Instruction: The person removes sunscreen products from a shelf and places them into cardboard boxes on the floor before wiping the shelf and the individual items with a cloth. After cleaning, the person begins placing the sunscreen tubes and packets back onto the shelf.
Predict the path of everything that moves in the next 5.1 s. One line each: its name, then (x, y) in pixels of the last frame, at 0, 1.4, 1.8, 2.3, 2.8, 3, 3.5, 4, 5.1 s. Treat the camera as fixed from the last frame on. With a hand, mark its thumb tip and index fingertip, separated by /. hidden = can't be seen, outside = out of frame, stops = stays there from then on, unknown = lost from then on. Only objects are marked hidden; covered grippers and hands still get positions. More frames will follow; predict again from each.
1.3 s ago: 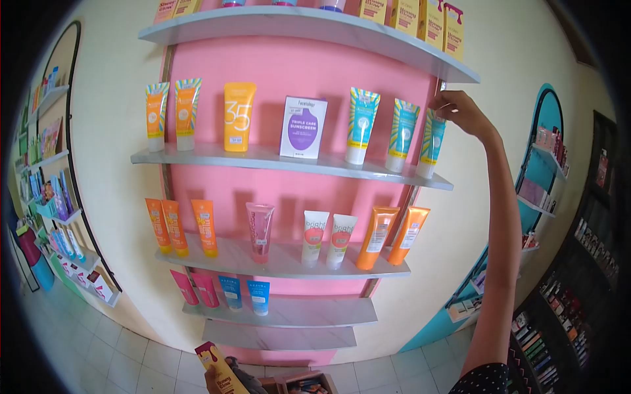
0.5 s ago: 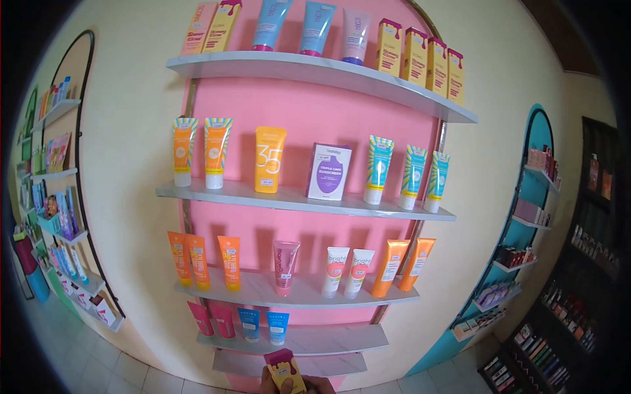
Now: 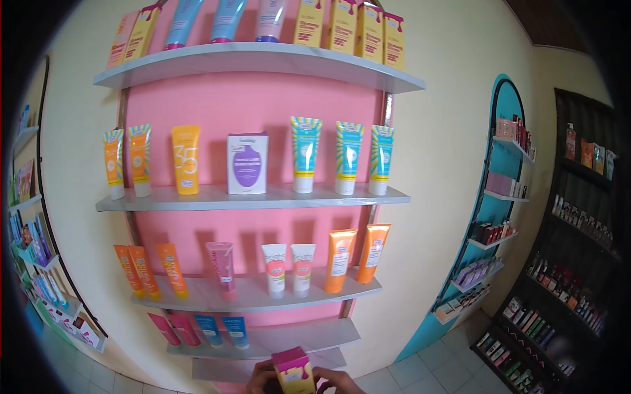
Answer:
yellow Honey Glow box: (295, 372) (416, 53) (409, 51) (409, 50) (413, 52) (414, 52) (409, 51) stops
left hand: (259, 368)/(283, 365) (297, 389)/(298, 377) (289, 390)/(291, 378) (295, 388)/(297, 376) (297, 385)/(299, 373) (300, 383)/(303, 371) (304, 382)/(305, 373) (297, 386)/(300, 377) (302, 382)/(305, 372)
right hand: outside/(303, 378) (408, 61)/(403, 63) (398, 64)/(394, 66) (397, 65)/(394, 66) (405, 64)/(401, 66) (407, 63)/(400, 66) (399, 64)/(394, 66) (395, 65)/(390, 66) (402, 67)/(395, 68)

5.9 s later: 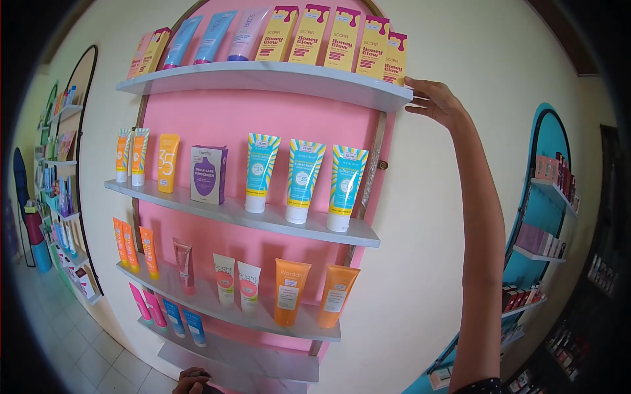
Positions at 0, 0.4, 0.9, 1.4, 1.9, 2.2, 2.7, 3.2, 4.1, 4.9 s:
gray cloth: hidden outside outside outside (108, 372) (104, 375) (103, 377) (120, 385) (275, 359) outside
orange sunscreen tube with yellow cap: (149, 252) (149, 252) (149, 252) (149, 252) (149, 252) (159, 251) (165, 252) (165, 252) hidden hidden
left hand: (196, 384)/(206, 379) (221, 386)/(225, 379) (253, 393)/(257, 384) (161, 385)/(164, 377) (109, 366)/(109, 361) (103, 370)/(102, 363) (102, 371)/(101, 363) (120, 380)/(120, 375) outside unknown
right hand: (405, 80)/(404, 86) (423, 295)/(415, 280) outside/(264, 392) (172, 383)/(180, 372) (148, 261)/(162, 244) (152, 267)/(163, 256) (160, 273)/(169, 262) (114, 390)/(128, 384) (262, 360)/(271, 352) outside

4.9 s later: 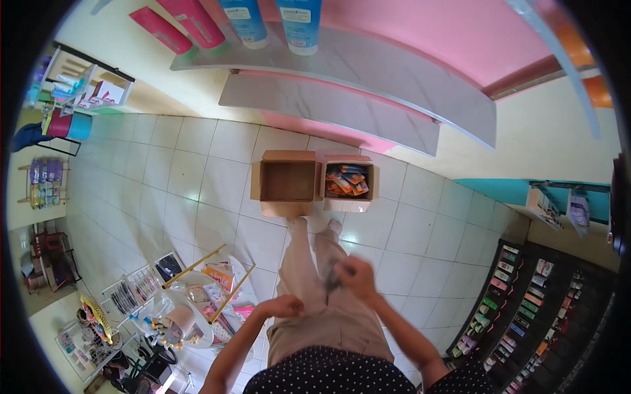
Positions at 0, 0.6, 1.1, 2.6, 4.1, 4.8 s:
gray cloth: (334, 277) (299, 284) (290, 263) hidden (299, 187) (313, 200)
blue and orange sunscreen packet: hidden hidden hidden (289, 184) (296, 162) (232, 79)
left hand: (302, 319)/(302, 313) (314, 270)/(314, 277) (291, 253)/(286, 247) (270, 186)/(290, 178) (287, 180)/(304, 176) (210, 79)/(220, 78)
right hand: (337, 268)/(343, 271) (327, 264)/(329, 263) (322, 347)/(324, 348) (299, 199)/(298, 194) (299, 189)/(298, 182) (328, 196)/(323, 195)

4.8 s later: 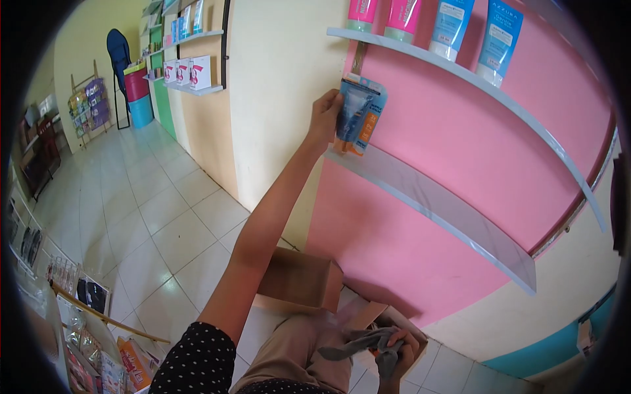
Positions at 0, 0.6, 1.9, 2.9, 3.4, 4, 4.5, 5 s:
gray cloth: (370, 348) (372, 344) (384, 369) (376, 369) (373, 353) (372, 338) (373, 321) (363, 338)
blue and orange sunscreen packet: hidden hidden hidden (384, 336) (349, 294) (363, 303) (370, 285) (320, 116)
left hand: (341, 94)/(349, 102) (351, 116)/(330, 102) (309, 219)/(296, 202) (356, 348)/(353, 335) (328, 288)/(368, 292) (349, 291)/(363, 287) (365, 305)/(353, 263) (328, 143)/(302, 101)
right hand: (400, 344)/(388, 343) (396, 343)/(386, 342) (411, 358)/(413, 362) (390, 355)/(386, 355) (385, 340)/(384, 333) (388, 322)/(391, 309) (370, 302)/(371, 302) (370, 312)/(369, 307)

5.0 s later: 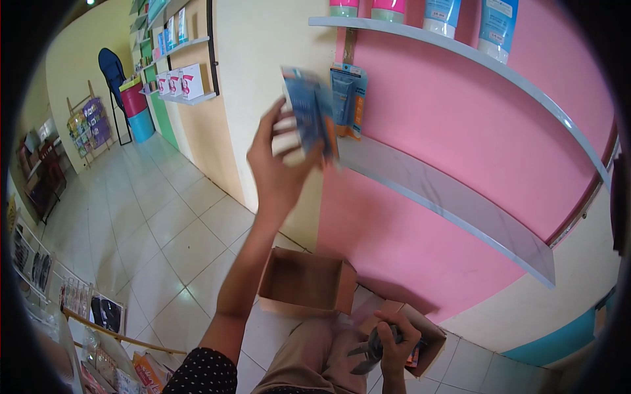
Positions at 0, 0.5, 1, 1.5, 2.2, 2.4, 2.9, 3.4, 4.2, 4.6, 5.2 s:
gray cloth: (375, 349) (379, 349) (383, 352) (394, 374) (401, 360) (387, 366) (390, 360) (394, 351) (418, 218) (417, 213) (424, 219)
blue and orange sunscreen packet: (311, 114) (332, 104) (329, 110) (329, 110) (329, 110) (329, 110) (329, 110) (329, 110) (335, 105) (336, 105) (329, 115)
blue and orange sunscreen packet: hidden hidden hidden (411, 334) (404, 334) (367, 350) (370, 319) (398, 290) (391, 115) (389, 113) (377, 131)
left hand: (321, 143)/(286, 100) (339, 122)/(315, 92) (326, 142)/(294, 116) (325, 346)/(323, 326) (353, 336)/(348, 325) (363, 349)/(364, 348) (350, 325)/(357, 328) (375, 285)/(386, 283) (337, 137)/(314, 117) (336, 140)/(317, 126) (331, 157)/(300, 137)
right hand: (381, 322)/(380, 316) (384, 325)/(382, 320) (392, 333)/(392, 330) (410, 340)/(409, 346) (414, 341)/(412, 341) (380, 350)/(376, 348) (362, 347)/(357, 337) (387, 315)/(388, 307) (397, 139)/(402, 134) (396, 137)/(399, 131) (434, 147)/(435, 140)

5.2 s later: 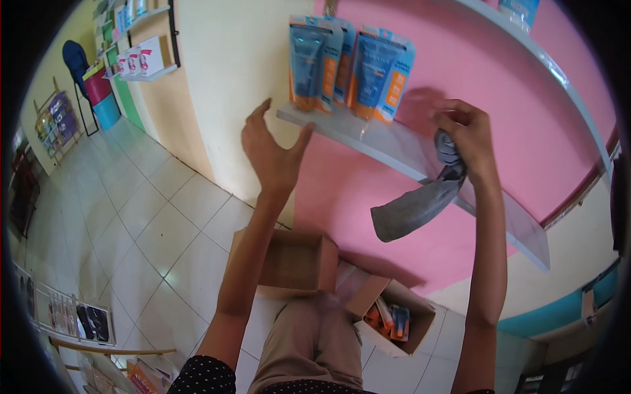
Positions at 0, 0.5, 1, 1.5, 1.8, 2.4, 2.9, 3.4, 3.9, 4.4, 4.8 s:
gray cloth: (422, 199) (420, 341) (403, 345) (372, 363) (368, 352) (377, 297) (370, 335) (410, 222) (402, 217) (400, 208) (400, 203)
blue and orange sunscreen packet: (399, 322) (399, 322) (402, 322) (362, 324) (349, 315) (346, 289) (365, 278) (405, 102) (378, 84) stops
left hand: (310, 126)/(270, 103) (303, 318)/(295, 298) (321, 313)/(315, 294) (347, 333)/(344, 322) (339, 310)/(362, 310) (326, 301)/(357, 295) (337, 278)/(373, 272) (325, 233)/(330, 182) (293, 262)/(288, 226) (297, 265)/(292, 232) unknown
right hand: (435, 116)/(435, 109) (420, 317)/(421, 317) (394, 331)/(406, 329) (359, 348)/(366, 336) (354, 337)/(356, 325) (348, 334)/(346, 316) (366, 308)/(365, 296) (408, 154)/(407, 148) (381, 121)/(388, 119) (380, 119)/(389, 113) (376, 123)/(387, 118)

